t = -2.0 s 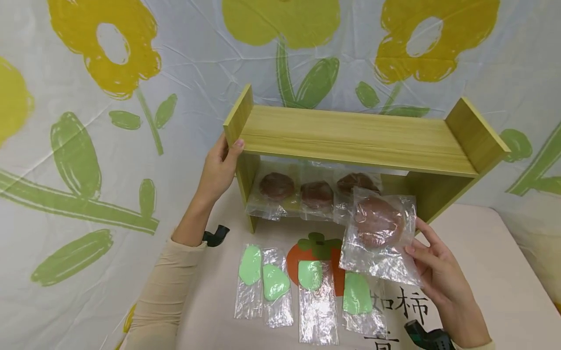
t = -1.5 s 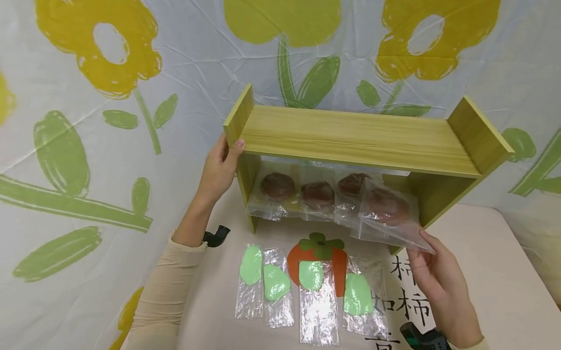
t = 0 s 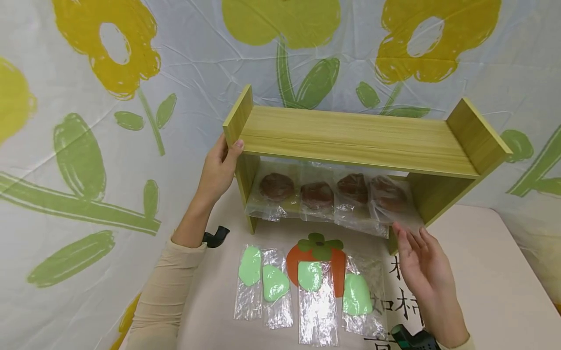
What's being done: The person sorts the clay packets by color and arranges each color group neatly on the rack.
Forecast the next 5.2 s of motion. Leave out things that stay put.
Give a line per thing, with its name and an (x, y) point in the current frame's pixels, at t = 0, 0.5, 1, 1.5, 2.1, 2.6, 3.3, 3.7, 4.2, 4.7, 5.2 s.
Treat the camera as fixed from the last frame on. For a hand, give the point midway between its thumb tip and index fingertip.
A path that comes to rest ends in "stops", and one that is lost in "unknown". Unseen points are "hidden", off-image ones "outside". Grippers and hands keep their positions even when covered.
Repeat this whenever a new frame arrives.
wide green clay packet: (362, 297) (362, 297) (362, 297) (362, 297) (362, 297) (362, 297) (362, 297) (359, 294) (358, 291) (358, 291) (355, 287)
right hand: (416, 227) (405, 233) (407, 220) (405, 235) (397, 254) (392, 267) (380, 284) (377, 285) (372, 282) (370, 285) (372, 278)

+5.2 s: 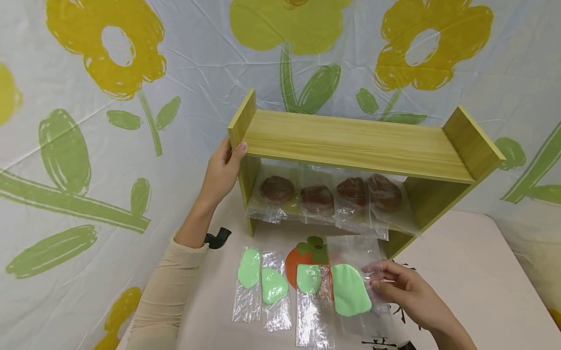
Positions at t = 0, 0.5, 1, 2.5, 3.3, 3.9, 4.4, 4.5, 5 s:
wide green clay packet: (357, 287) (352, 250) (350, 183) (274, 124) (279, 128) stops
right hand: (372, 280) (374, 246) (372, 181) (287, 106) (325, 90) (350, 131) (351, 176) (350, 183) (346, 226)

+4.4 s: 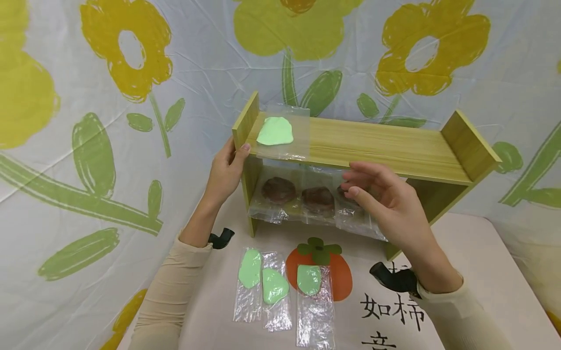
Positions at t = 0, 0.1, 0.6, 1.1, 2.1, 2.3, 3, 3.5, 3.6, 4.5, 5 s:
long green clay packet: (315, 304) (315, 304) (315, 304) (315, 304) (315, 304) (315, 304) (318, 304) (321, 298) (321, 299) (324, 297) (326, 292)
right hand: (352, 180) (352, 187) (347, 228) (338, 256) (334, 269) (329, 271) (328, 280) (328, 275) (328, 277) (332, 275) (333, 271)

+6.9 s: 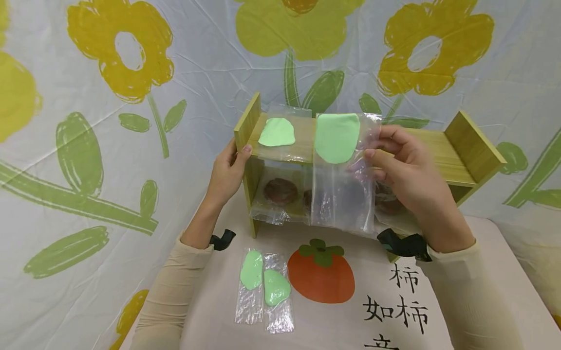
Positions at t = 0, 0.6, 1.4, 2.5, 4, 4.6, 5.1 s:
long green clay packet: (344, 171) (339, 114) (326, 125) (328, 136) stops
right hand: (369, 145) (362, 88) (342, 100) (365, 99) (323, 236) (299, 254) (288, 251)

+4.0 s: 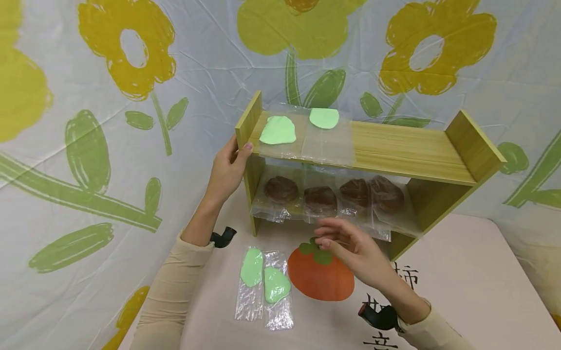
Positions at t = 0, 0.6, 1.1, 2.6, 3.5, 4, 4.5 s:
small green clay packet: (277, 289) (277, 289) (277, 289) (268, 286) (270, 283) (273, 282) (283, 277)
right hand: (321, 235) (297, 254) (287, 252) (283, 260) (285, 261) (287, 260) (299, 256)

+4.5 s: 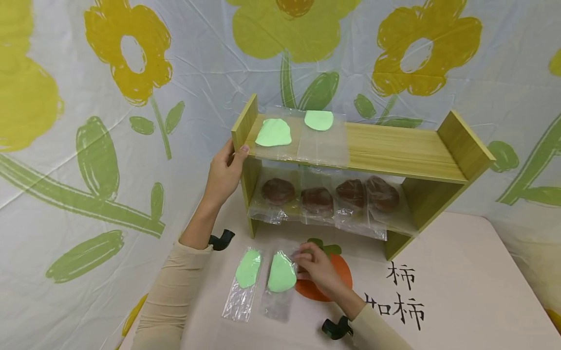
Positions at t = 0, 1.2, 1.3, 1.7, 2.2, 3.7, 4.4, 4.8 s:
small green clay packet: (281, 278) (328, 248) (334, 239) (356, 209) (384, 141) (371, 143) stops
right hand: (297, 257) (353, 230) (362, 221) (389, 188) (425, 109) (406, 89) (362, 178) (332, 215)

